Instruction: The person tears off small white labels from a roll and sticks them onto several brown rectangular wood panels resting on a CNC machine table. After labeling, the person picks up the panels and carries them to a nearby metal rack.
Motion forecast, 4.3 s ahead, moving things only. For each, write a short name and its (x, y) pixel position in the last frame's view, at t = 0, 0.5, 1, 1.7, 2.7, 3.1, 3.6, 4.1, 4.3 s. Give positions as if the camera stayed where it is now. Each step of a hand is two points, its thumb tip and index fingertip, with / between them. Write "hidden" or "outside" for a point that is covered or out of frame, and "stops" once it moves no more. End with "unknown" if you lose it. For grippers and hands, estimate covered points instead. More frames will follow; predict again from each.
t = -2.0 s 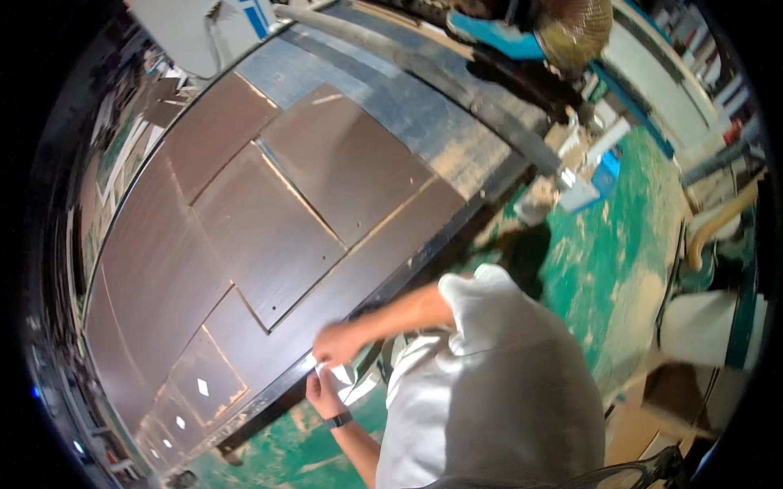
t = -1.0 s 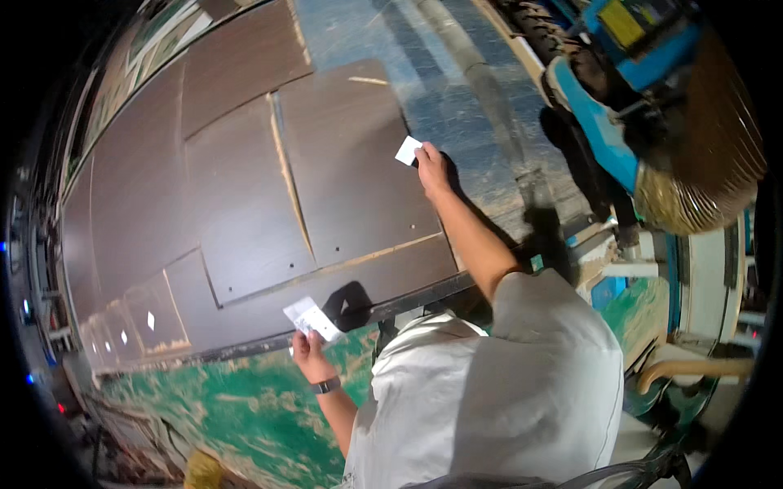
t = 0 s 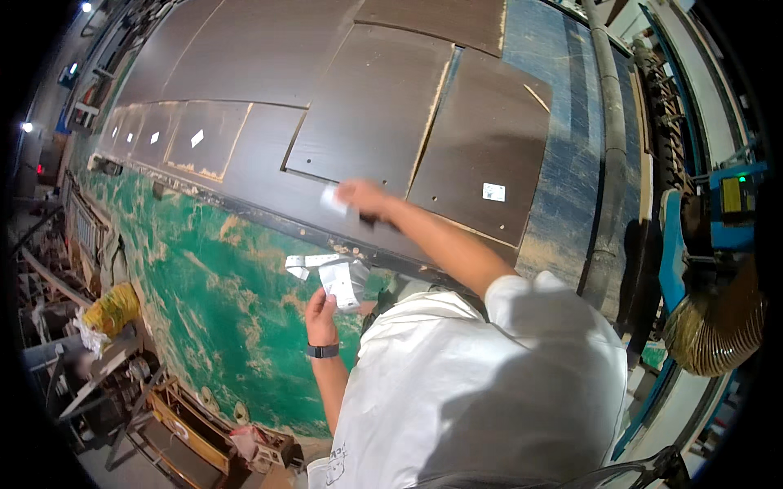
long white label backing strip: (333, 276) (294, 289) (254, 294) (219, 158) (293, 128) (283, 134) (285, 128) (234, 133) (205, 147)
small white label: (334, 199) (367, 172) (366, 141) (362, 144) (370, 146) stops
small white label: hidden hidden hidden hidden hidden (358, 12) (446, 21) stops
left hand: (331, 297)/(331, 287) (282, 300)/(287, 296) (232, 304)/(236, 300) (206, 151)/(212, 150) (287, 124)/(290, 120) (279, 137)/(277, 129) (290, 142)/(292, 126) (227, 138)/(229, 145) (196, 168)/(205, 169)
right hand: (338, 195)/(338, 201) (372, 169)/(378, 148) (371, 138)/(376, 136) (350, 139)/(369, 126) (323, 50)/(326, 50) (361, 16)/(360, 19) (408, 28)/(429, 23) (241, 106)/(242, 98) (197, 171)/(198, 162)

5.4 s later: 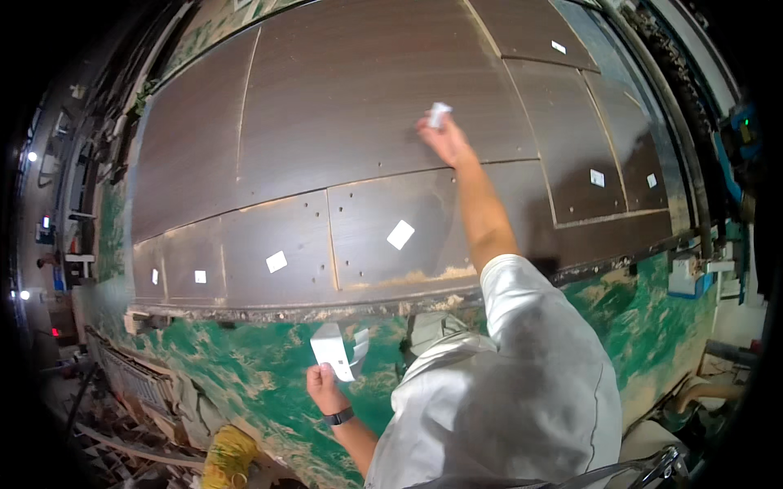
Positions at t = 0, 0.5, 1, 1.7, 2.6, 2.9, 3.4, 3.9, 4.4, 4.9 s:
long white label backing strip: (333, 352) (253, 337) (189, 378) (196, 346) (197, 348) (184, 339) (216, 329) (314, 397) (280, 406) hidden
small white label: (438, 115) (441, 132) stops
small white label: hidden hidden hidden (155, 304) (191, 181) stops
small brown wood panel: (150, 271) (150, 271) (150, 271) (150, 271) (150, 271) (150, 271) (150, 271) (150, 271) (150, 271) (164, 262)
left hand: (324, 365)/(328, 372) (245, 342)/(251, 346) (202, 386)/(200, 381) (193, 349)/(190, 341) (194, 355)/(193, 354) (182, 348)/(182, 345) (193, 357)/(196, 355) (201, 374)/(203, 372) (152, 298)/(153, 294) (138, 257)/(142, 266)
right hand: (444, 114)/(430, 115) (341, 184)/(350, 170) (177, 372)/(175, 366) (163, 305)/(166, 302) (198, 185)/(202, 172) (170, 251)/(176, 240) (228, 349)/(234, 349) (328, 483)/(335, 484) (308, 437)/(319, 434) (175, 295)/(176, 286)

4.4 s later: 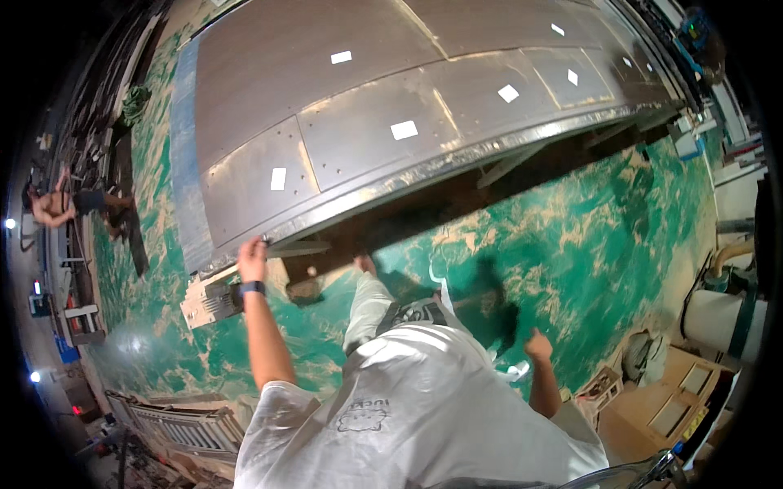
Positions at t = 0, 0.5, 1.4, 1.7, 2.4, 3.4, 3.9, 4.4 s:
small brown wood panel: (258, 181) (264, 195) (238, 229) (238, 213) (219, 252) hidden hidden hidden
small brown wood panel: (373, 128) (373, 128) (373, 128) (372, 127) (305, 178) (252, 237) (262, 203) (262, 203)
small brown wood panel: (489, 93) (489, 93) (489, 93) (489, 93) (489, 93) (496, 88) (510, 65) (435, 88)
left hand: (261, 244)/(260, 238) (209, 210)/(210, 229) (247, 314)/(258, 305) (246, 255)/(242, 259) (282, 245)/(275, 237) (243, 304)/(247, 311) (434, 93)/(449, 100) (392, 169)/(377, 165)
right hand: (527, 341)/(533, 330) (363, 174)/(359, 163) (290, 190)/(280, 178) (314, 182)/(315, 173) (360, 114)/(370, 120) (446, 122)/(444, 104) (460, 88)/(456, 61) (469, 84)/(467, 73)

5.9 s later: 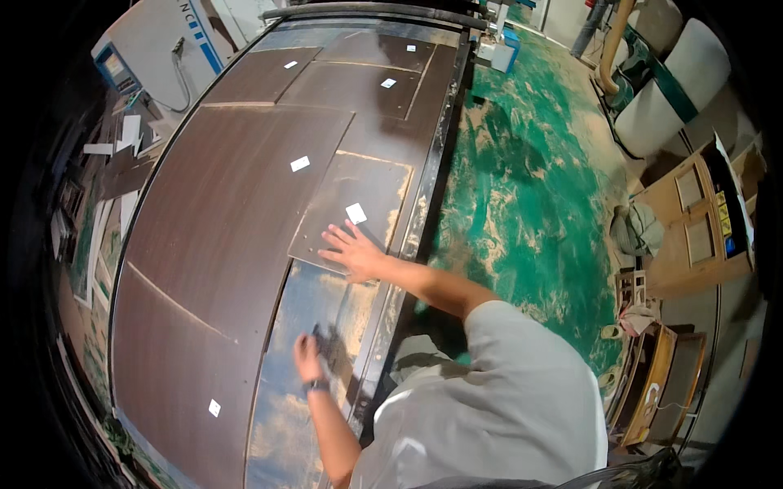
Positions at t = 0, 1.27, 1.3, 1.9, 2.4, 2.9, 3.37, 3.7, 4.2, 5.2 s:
small brown wood panel: (352, 214) outside outside outside outside outside outside outside hidden hidden
left hand: (311, 339)/(305, 334) outside outside outside outside outside outside outside unknown
right hand: (350, 276)/(323, 250) (277, 450)/(278, 447) (276, 460)/(277, 456) outside outside outside outside outside unknown

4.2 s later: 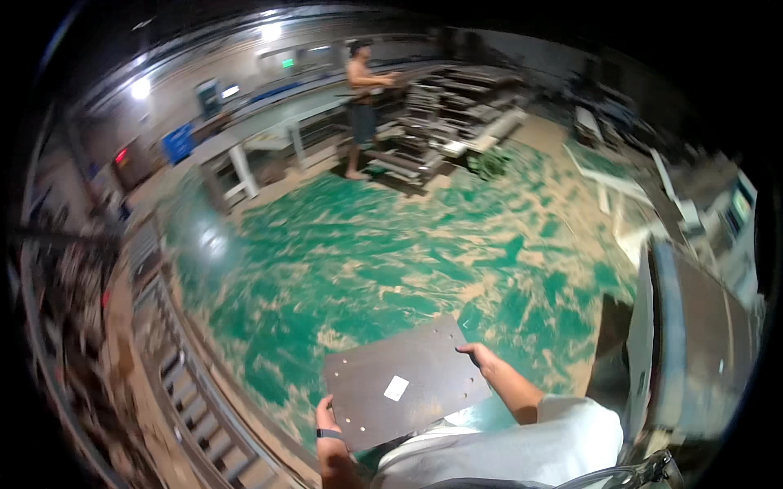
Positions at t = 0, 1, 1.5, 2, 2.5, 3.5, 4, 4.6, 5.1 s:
small brown wood panel: (404, 384) (220, 241) (192, 212) (162, 219) (144, 221) (137, 257) (146, 262) (138, 258) hidden
left hand: (331, 396)/(338, 392) (189, 254)/(196, 254) (183, 236)/(188, 237) (152, 240)/(156, 243) (138, 237)/(140, 250) (143, 269)/(138, 276) (139, 291)/(144, 292) (182, 259)/(186, 262) (204, 224)/(208, 223)
right hand: (457, 348)/(452, 352) (264, 242)/(268, 248) (224, 204)/(225, 209) (192, 206)/(194, 209) (165, 212)/(167, 217) (156, 251)/(153, 247) (156, 250)/(154, 247) (151, 261)/(152, 263) (154, 270)/(154, 274)

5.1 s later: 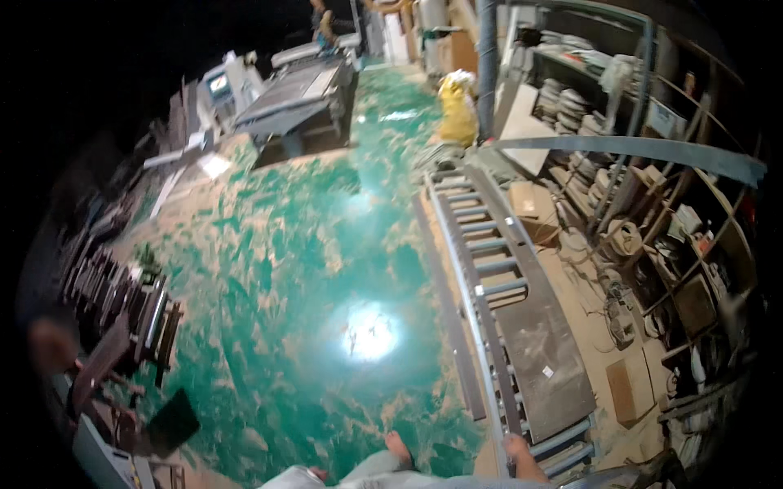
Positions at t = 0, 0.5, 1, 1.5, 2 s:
left hand: (329, 465)/(324, 469) (358, 366)/(355, 366) (315, 311)/(314, 316) (307, 245)/(306, 253) (328, 172)/(326, 177)
right hand: (500, 442)/(503, 440) (477, 410)/(481, 412) (432, 243)/(438, 244) (397, 217)/(402, 218) (414, 187)/(419, 189)

